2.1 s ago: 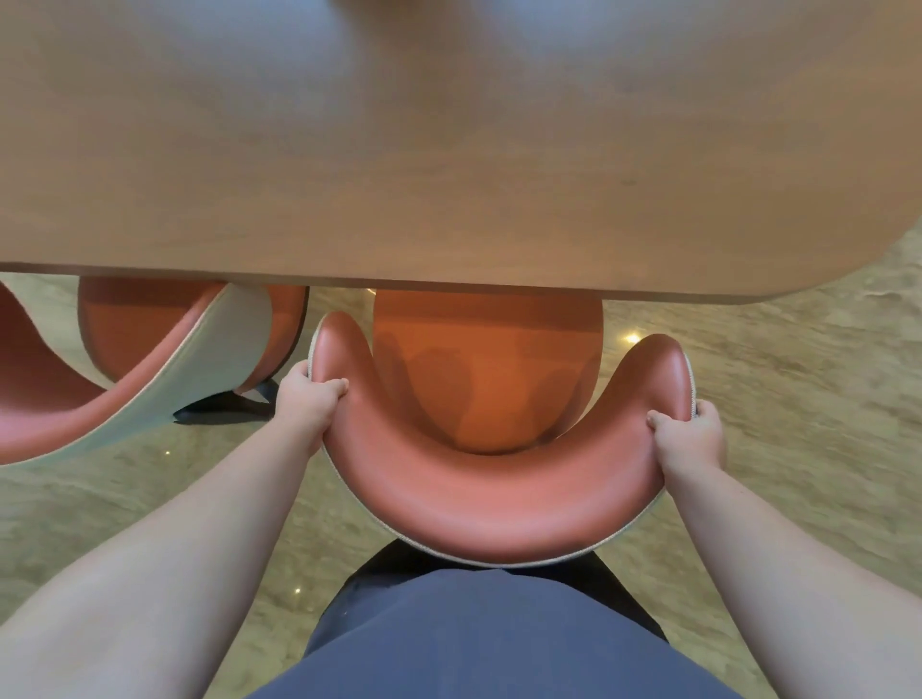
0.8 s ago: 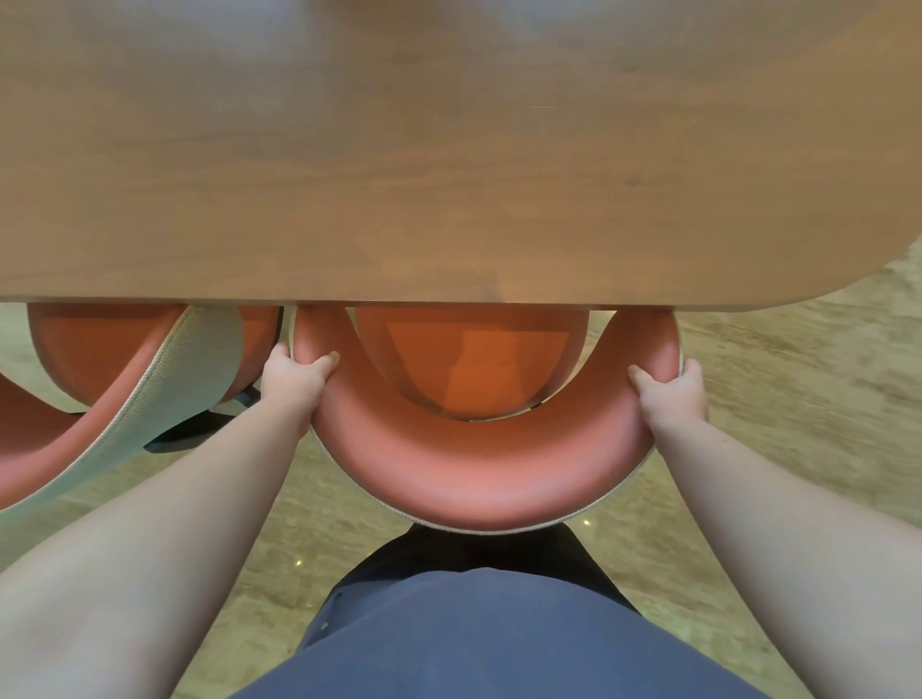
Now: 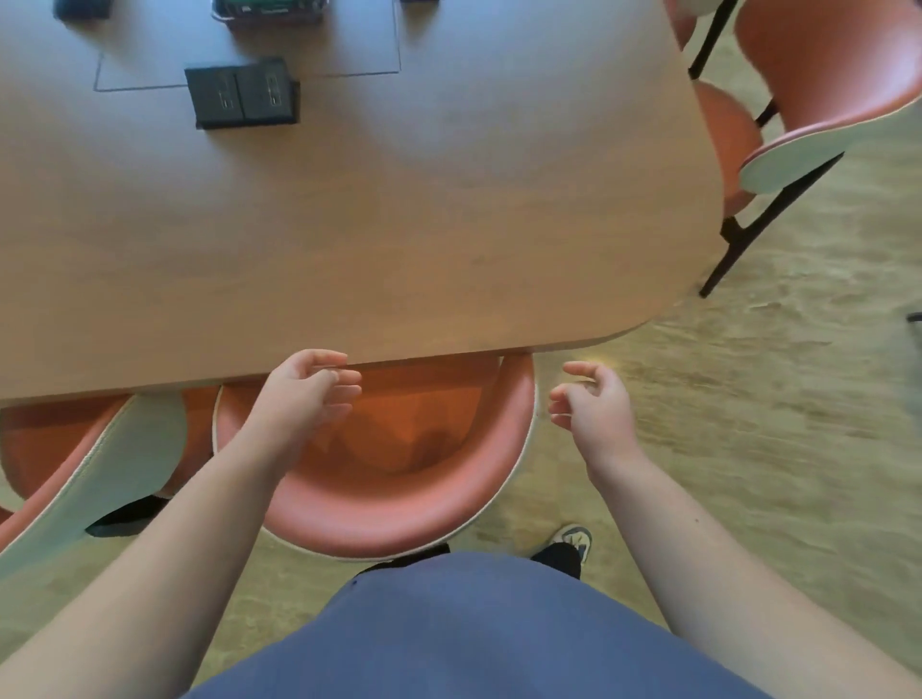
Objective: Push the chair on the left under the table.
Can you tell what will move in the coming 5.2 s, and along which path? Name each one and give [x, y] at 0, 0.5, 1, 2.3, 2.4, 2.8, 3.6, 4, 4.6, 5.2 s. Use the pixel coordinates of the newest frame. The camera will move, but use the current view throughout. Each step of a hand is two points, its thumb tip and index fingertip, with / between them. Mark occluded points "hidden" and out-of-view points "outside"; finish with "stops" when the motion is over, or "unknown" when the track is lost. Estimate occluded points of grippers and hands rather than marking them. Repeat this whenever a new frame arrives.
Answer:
orange chair with curved backrest: [807, 115] [807, 115] [807, 115] [807, 115] [807, 115] [807, 115] [799, 95] [785, 108] [787, 105] [753, 106]
left hand: [324, 383]/[345, 365] [798, 296]/[840, 273] outside outside outside outside [845, 109]/[807, 122] [818, 122]/[814, 158] [816, 135]/[812, 149] [780, 143]/[770, 176]
right hand: [567, 393]/[564, 370] outside outside outside outside outside outside outside outside outside

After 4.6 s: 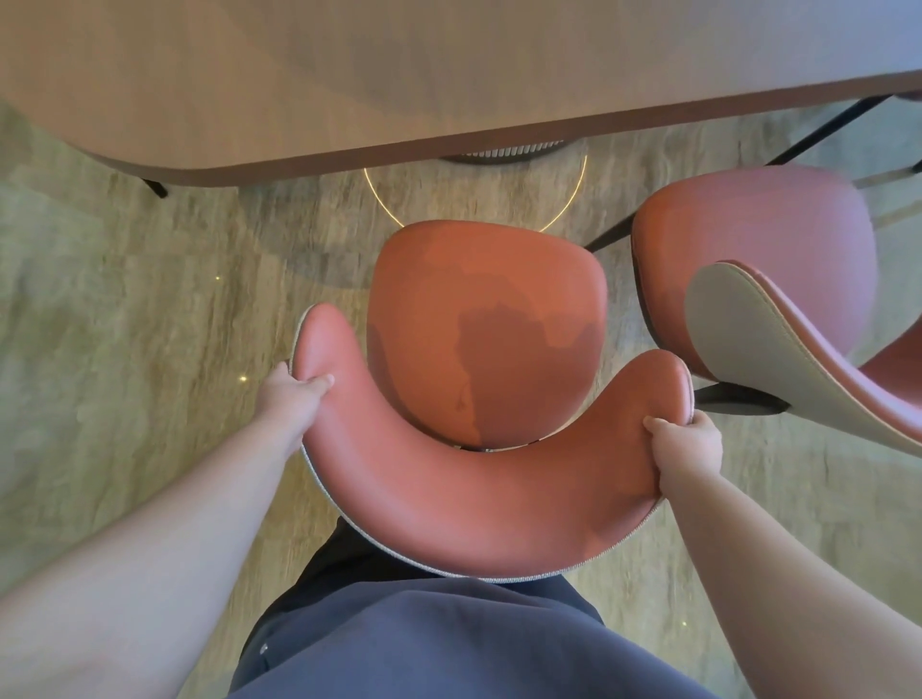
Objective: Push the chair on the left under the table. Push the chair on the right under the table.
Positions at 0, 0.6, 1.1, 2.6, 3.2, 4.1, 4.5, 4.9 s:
orange chair with curved backrest: [484, 422] [466, 363] [448, 317] [436, 258] stops
left hand: [331, 377]/[314, 374] [305, 309]/[272, 307] [283, 250]/[261, 248] [262, 315]/[271, 297] [134, 613]/[152, 585] outside outside outside
right hand: [649, 418]/[661, 423] [631, 305]/[644, 308] [600, 223]/[615, 223] [538, 290]/[529, 250] [680, 521]/[653, 484] outside outside outside

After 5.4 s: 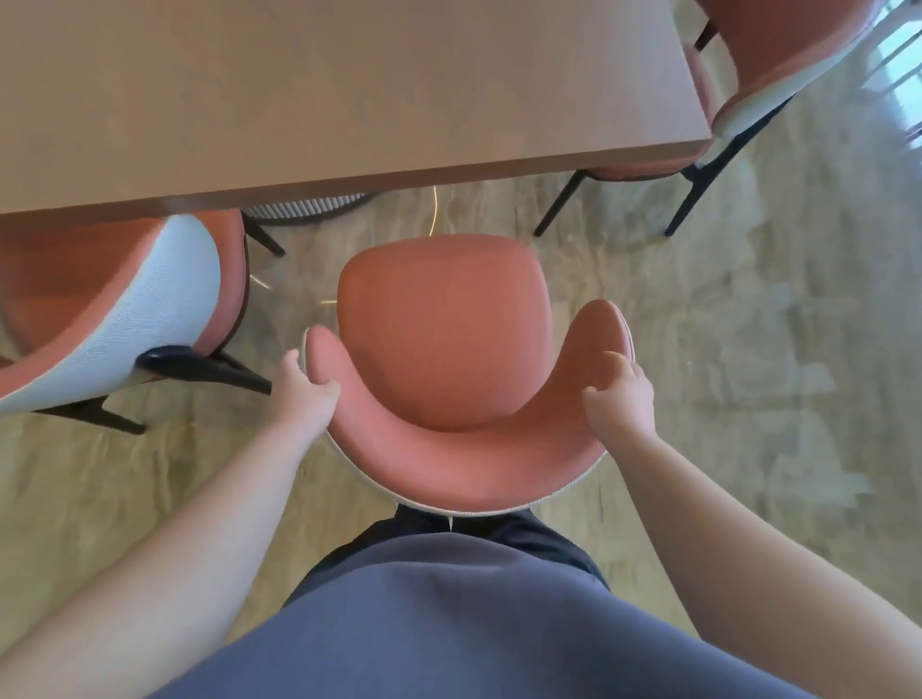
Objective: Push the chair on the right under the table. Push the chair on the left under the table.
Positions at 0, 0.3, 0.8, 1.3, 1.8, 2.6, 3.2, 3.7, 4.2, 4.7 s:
orange chair with curved backrest: [458, 401] [462, 404] [468, 404] [463, 371] [450, 327] [445, 309] [708, 60] stops
left hand: [328, 381]/[291, 348] [351, 375]/[299, 369] [341, 369]/[288, 379] [328, 323]/[291, 324] [313, 247]/[273, 249] [309, 231]/[270, 231] [364, 150]/[381, 131] [717, 22]/outside outside outside
right hand: [598, 394]/[607, 353] [584, 362]/[633, 340] [593, 356]/[610, 355] [598, 294]/[610, 293] [573, 229]/[585, 229] [563, 209]/[578, 208] [604, 182]/[592, 150] outside outside outside

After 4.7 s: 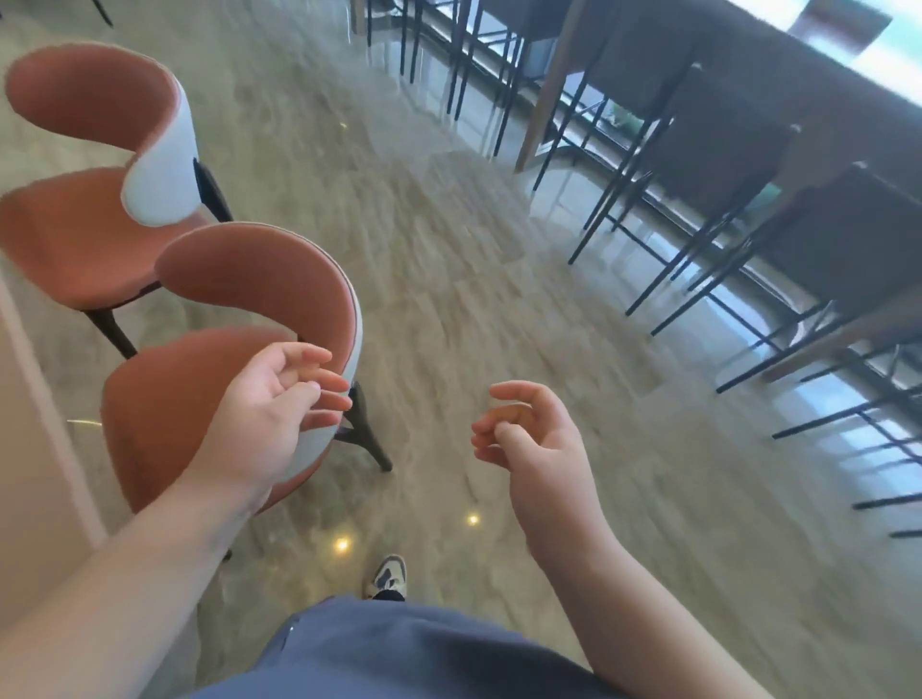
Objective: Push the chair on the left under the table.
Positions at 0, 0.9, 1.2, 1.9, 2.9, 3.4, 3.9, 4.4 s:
orange chair with curved backrest: [223, 368] [223, 368] [223, 368] [223, 368] [273, 331] [284, 342] [286, 342] [277, 343]
left hand: [305, 387]/[326, 362] [444, 176]/[452, 151] [389, 186]/[389, 158] [287, 353]/[267, 344] [304, 352]/[286, 387] [303, 381]/[323, 410] [282, 397]/[305, 429] [291, 408]/[301, 432]
right hand: [503, 433]/[486, 398] [573, 159]/[559, 141] [497, 148]/[482, 133] [300, 190]/[283, 193] [229, 207]/[206, 210] [225, 246]/[221, 234] [222, 255]/[217, 246] [219, 250]/[209, 245]

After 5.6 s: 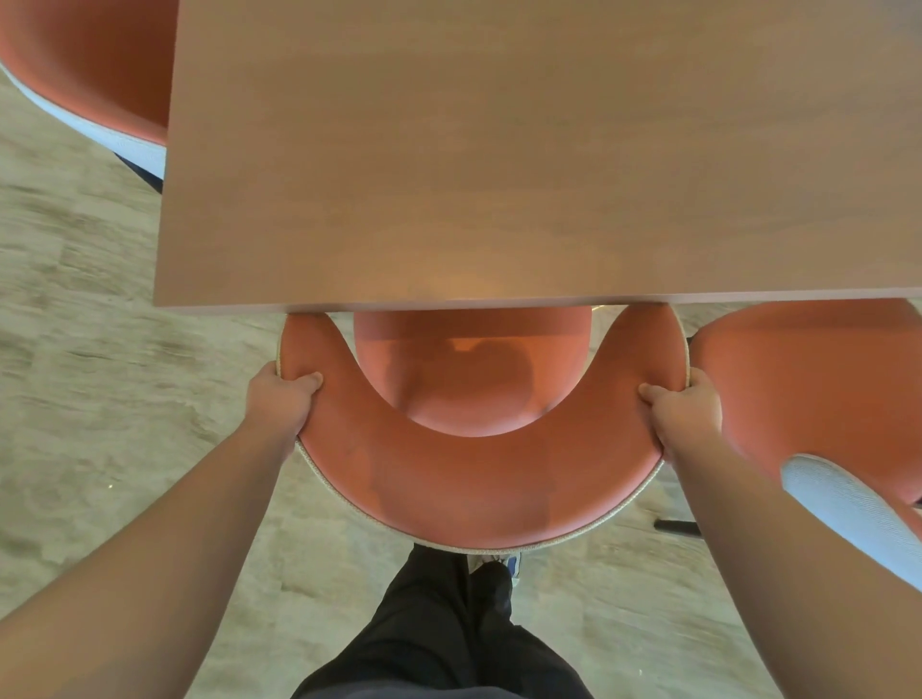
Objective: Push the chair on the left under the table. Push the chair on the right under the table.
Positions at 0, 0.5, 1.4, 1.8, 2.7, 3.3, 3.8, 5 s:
orange chair with curved backrest: [475, 435] [476, 432] [474, 390] stops
orange chair with curved backrest: [828, 418] [828, 418] [828, 418] [828, 418] [828, 418] [828, 418] [857, 478] [883, 460]
left hand: [318, 371]/[305, 367] [329, 362]/[313, 361] [315, 386]/[305, 355] [417, 403]/[440, 381] outside outside outside/[891, 495] [873, 434]/[837, 426]
right hand: [642, 387]/[659, 381] [640, 370]/[663, 365] [642, 427]/[659, 389] [767, 504]/[768, 453] outside outside outside outside

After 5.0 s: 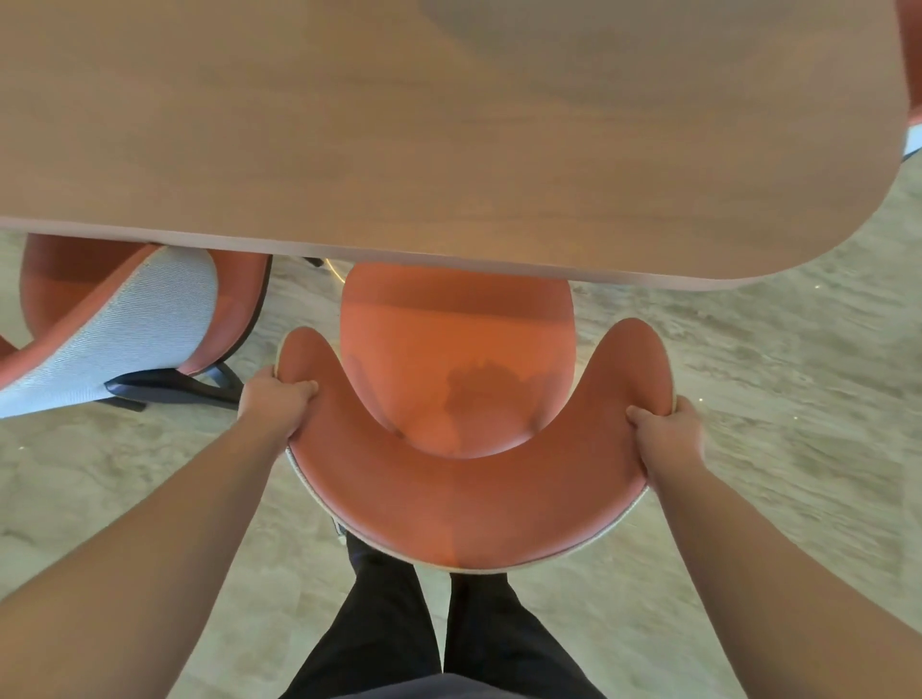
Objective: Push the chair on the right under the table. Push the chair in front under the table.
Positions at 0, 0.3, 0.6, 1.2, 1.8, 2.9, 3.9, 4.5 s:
orange chair with curved backrest: [468, 440] [461, 414] [459, 397] [458, 391] [453, 377] [453, 377] [456, 378] [434, 384]
left hand: [315, 384]/[297, 376] [310, 329]/[295, 320] [318, 299]/[301, 289] [326, 286]/[301, 287] [248, 343]/[249, 328] [201, 342]/[203, 325] [337, 293]/[307, 298] [296, 305]/[283, 297]
right hand: [631, 412]/[646, 407] [615, 381]/[629, 379] [610, 356]/[624, 356] [601, 344]/[632, 352] [569, 418]/[583, 379] [550, 364]/[554, 347] [595, 329]/[637, 348] [592, 341]/[604, 338]

